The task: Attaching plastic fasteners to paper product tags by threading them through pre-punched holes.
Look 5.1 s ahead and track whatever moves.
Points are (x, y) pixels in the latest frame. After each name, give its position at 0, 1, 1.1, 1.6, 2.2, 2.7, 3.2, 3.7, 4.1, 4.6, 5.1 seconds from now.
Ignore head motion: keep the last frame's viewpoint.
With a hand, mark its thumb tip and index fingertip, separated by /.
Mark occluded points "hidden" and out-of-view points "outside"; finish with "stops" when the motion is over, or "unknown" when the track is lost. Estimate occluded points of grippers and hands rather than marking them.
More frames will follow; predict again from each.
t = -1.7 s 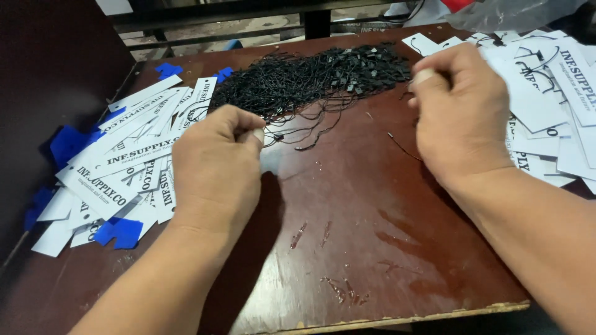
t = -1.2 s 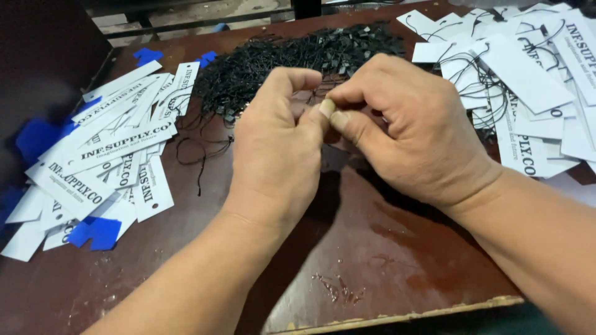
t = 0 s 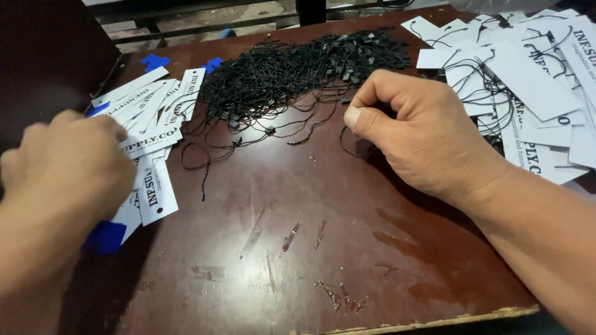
white printed paper tag: (140, 142) (95, 110) (83, 92) (328, 114) (352, 90) (359, 124) (362, 135) (360, 137) (357, 138) (361, 143) (356, 143)
black string tag fastener: (345, 140) (344, 139) (344, 138) (366, 140) (368, 120) (366, 119) (363, 122) (363, 114) (357, 120) stops
left hand: (105, 170)/(128, 132) (72, 122)/(68, 139) (67, 110)/(64, 128) (278, 134)/(289, 107) (335, 80)/(322, 66) (346, 88)/(342, 71) (359, 99)/(361, 81) (356, 101)/(370, 96) (351, 100)/(362, 88) (357, 105)/(370, 99) (350, 104)/(367, 98)
right hand: (349, 115)/(352, 132) (349, 116)/(350, 132) (349, 115)/(351, 132) (375, 86)/(373, 97) (364, 95)/(374, 113) (364, 96)/(371, 109) (355, 103)/(362, 117) (361, 102)/(364, 115) (357, 107)/(360, 122) (366, 109)/(364, 123) (361, 106)/(367, 120)

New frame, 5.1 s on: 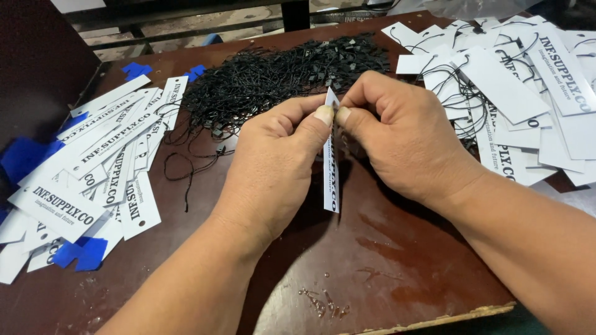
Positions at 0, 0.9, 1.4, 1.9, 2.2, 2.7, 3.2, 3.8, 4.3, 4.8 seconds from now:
white printed paper tag: (332, 152) (333, 160) (328, 175) (345, 174) (343, 168) (331, 151) (345, 118) (351, 110) (384, 83) (407, 74)
black string tag fastener: (339, 126) (337, 120) (336, 124) (354, 140) (330, 122) (312, 111) (318, 91) (300, 96) (363, 57) (392, 39)
left hand: (328, 111)/(345, 105) (327, 113)/(338, 118) (324, 118)/(321, 136) (318, 116)/(317, 133) (318, 119)/(318, 130) (306, 113)/(309, 119) (295, 106)/(294, 116) (250, 98)/(250, 103) (294, 121)/(291, 137) (285, 125)/(288, 128)
right hand: (340, 112)/(346, 126) (337, 113)/(341, 131) (333, 124)/(338, 141) (336, 115)/(344, 144) (343, 137)/(327, 136) (329, 173)/(303, 124) (353, 127)/(330, 94) (365, 102)/(363, 105) (402, 78)/(406, 91) (424, 77)/(420, 70)

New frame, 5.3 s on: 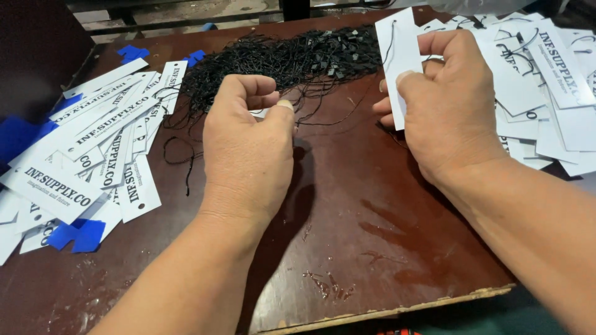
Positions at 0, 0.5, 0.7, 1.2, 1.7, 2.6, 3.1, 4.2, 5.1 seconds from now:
white printed paper tag: (401, 68) (401, 67) (399, 66) (430, 52) hidden hidden hidden hidden hidden
black string tag fastener: (389, 42) (385, 38) (382, 32) hidden hidden hidden hidden hidden hidden
black string tag fastener: hidden hidden hidden hidden hidden (327, 93) (328, 92) (295, 94) (395, 156)
left hand: (282, 109)/(278, 91) (280, 103)/(274, 85) (277, 104)/(266, 81) (277, 105)/(266, 84) (271, 103)/(262, 83) (290, 119)/(297, 116) (217, 122)/(223, 108) (278, 69)/(268, 80) (233, 110)/(248, 105)
right hand: (412, 86)/(412, 51) (411, 87)/(411, 53) (411, 81)/(409, 50) (440, 36)/(462, 34) (584, 36)/(568, 16) (341, 89)/(343, 85) (344, 88)/(345, 81) (306, 86)/(300, 68) (400, 57)/(402, 68)

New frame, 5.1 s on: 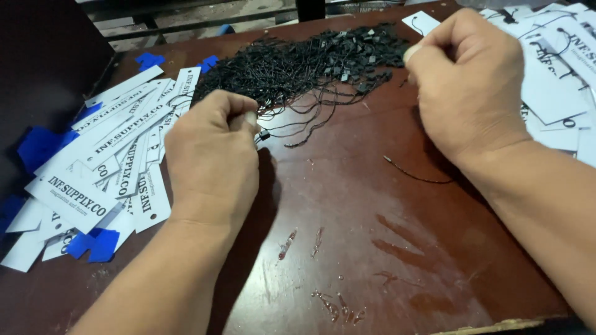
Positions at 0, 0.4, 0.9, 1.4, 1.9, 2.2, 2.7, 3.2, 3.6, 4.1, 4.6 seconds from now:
white printed paper tag: (73, 198) (73, 198) (73, 198) (73, 198) (73, 198) (73, 198) (73, 198) (80, 207) (74, 207) (70, 188) (102, 156)
black string tag fastener: (414, 163) (395, 142) (304, 118) (306, 129) (306, 135) (311, 137) (317, 151) (318, 147) stops
left hand: (246, 118)/(261, 112) (267, 124)/(273, 129) (294, 121)/(286, 96) (305, 133)/(306, 132) (297, 130)/(299, 109) (303, 128)/(304, 86) (273, 103)/(277, 91) (102, 173)/(55, 195) (97, 175)/(45, 184) (63, 168)/(48, 194) (93, 138)/(81, 126)
right hand: (421, 58)/(424, 70) (399, 78)/(391, 84) (322, 115)/(302, 97) (307, 130)/(310, 144) (307, 141)/(296, 119) (306, 145)/(303, 141) (313, 130)/(315, 143) (321, 124)/(323, 136) (324, 121)/(326, 135) stops

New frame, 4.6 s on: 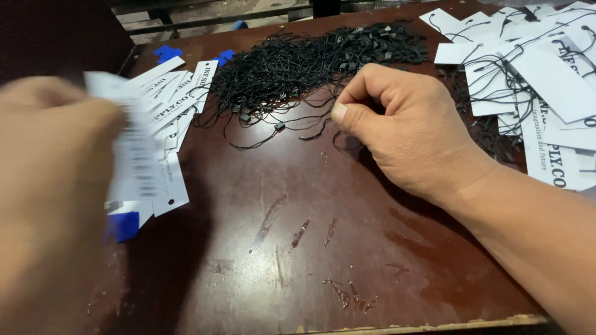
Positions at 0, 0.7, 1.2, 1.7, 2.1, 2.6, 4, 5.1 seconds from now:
white printed paper tag: (128, 140) (328, 142) (328, 147) (335, 154) (358, 135) (365, 123) (373, 107) (354, 165)
black string tag fastener: (335, 138) (348, 118) (347, 116) (340, 110) (333, 123) (336, 139) (337, 139) (334, 117)
left hand: (119, 123)/(108, 111) (329, 124)/(338, 90) (335, 130)/(355, 96) (331, 117)/(338, 108) (329, 107)/(329, 117) (327, 108)/(329, 115) (326, 110)/(328, 121) (324, 109)/(324, 122)
right hand: (339, 109)/(342, 123) (351, 100)/(346, 115) (349, 97)/(350, 113) (345, 108)/(343, 125) (338, 117)/(337, 131) (345, 124)/(344, 134) (347, 115)/(352, 129) (341, 126)/(326, 130)

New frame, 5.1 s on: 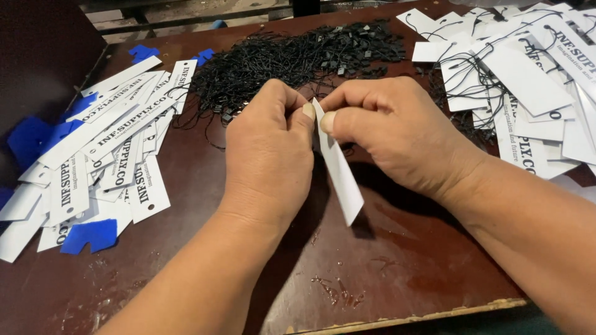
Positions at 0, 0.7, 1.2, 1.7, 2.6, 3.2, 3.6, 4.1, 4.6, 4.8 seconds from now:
white printed paper tag: (338, 164) (350, 157) (335, 145) (348, 101) (342, 113) (371, 78) (378, 73) (401, 32) (569, 36) hidden
black string tag fastener: (317, 116) (315, 115) (307, 99) (326, 66) (319, 90) (351, 40) (359, 42) (458, 28) (536, 18) hidden
left hand: (306, 109)/(307, 122) (305, 117)/(309, 122) (300, 103)/(301, 118) (264, 85)/(260, 90) (308, 123)/(301, 138) (281, 119)/(280, 136) (282, 121)/(281, 135) (282, 115)/(287, 119) (261, 109)/(264, 96) (307, 120)/(315, 105)
right hand: (324, 125)/(309, 130) (332, 127)/(308, 126) (324, 127)/(300, 104) (340, 107)/(329, 82) (340, 111)/(325, 91) (371, 93)/(363, 59) (378, 83)/(382, 61) (409, 49)/(408, 18) (556, 10)/(548, 6) (459, 33)/(449, 27)

